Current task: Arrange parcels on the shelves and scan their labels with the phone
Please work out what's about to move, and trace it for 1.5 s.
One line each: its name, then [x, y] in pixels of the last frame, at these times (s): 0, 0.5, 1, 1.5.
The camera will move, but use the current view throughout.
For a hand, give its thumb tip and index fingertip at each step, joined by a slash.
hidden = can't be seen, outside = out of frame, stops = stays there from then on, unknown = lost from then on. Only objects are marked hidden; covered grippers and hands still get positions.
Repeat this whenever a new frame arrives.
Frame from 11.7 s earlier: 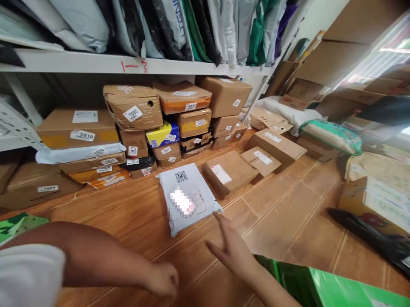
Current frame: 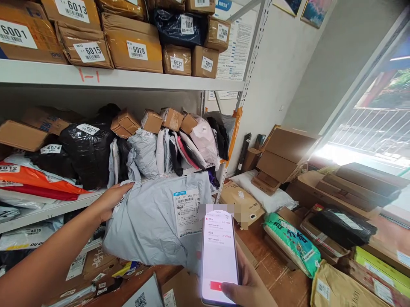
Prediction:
smartphone: [220, 256] [219, 255] [217, 249] [214, 249]
light gray plastic mailer bag: hidden [153, 218] [154, 235] [154, 252]
right hand: [223, 288]/[218, 228] [224, 289]/[216, 229] [222, 275]/[216, 226] [223, 236]/[215, 232]

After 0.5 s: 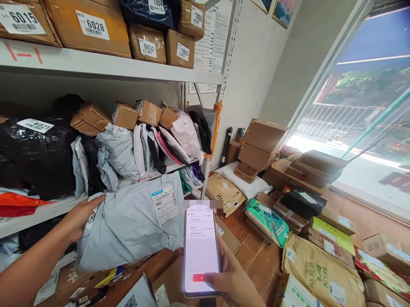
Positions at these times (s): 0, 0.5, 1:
light gray plastic mailer bag: [133, 222] [135, 240] [137, 256]
right hand: [205, 284]/[199, 224] [203, 270]/[198, 221] [205, 230]/[198, 227]

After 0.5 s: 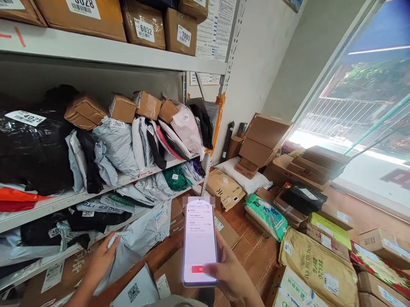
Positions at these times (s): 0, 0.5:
light gray plastic mailer bag: [135, 235] [138, 251]
right hand: [203, 271]/[199, 218] [205, 228]/[198, 224]

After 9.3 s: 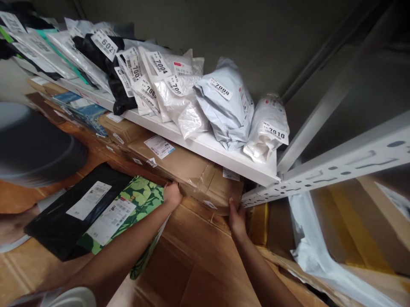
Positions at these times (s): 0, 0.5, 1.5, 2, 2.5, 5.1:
flat brown cardboard box with shipping label: [221, 189] [221, 192] [219, 197] [216, 203] [215, 205] [196, 243]
flat taped cardboard box with printed lettering: [173, 158] [173, 158] [173, 158] [173, 158] [173, 158] [166, 176]
left hand: [178, 195]/[179, 188] [184, 190]/[181, 190] [177, 199]/[177, 191] [174, 215]/[171, 197] [165, 211]/[170, 202] [152, 201]/[158, 201]

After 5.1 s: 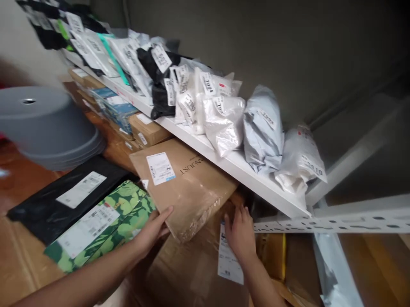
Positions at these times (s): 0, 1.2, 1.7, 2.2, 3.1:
flat brown cardboard box with shipping label: [205, 260] [191, 293] outside stops
flat taped cardboard box with printed lettering: [183, 183] [187, 165] stops
left hand: [169, 207]/[172, 207] [176, 224]/[174, 211] [158, 279]/[159, 249] outside outside
right hand: [228, 215]/[234, 209] outside outside outside outside

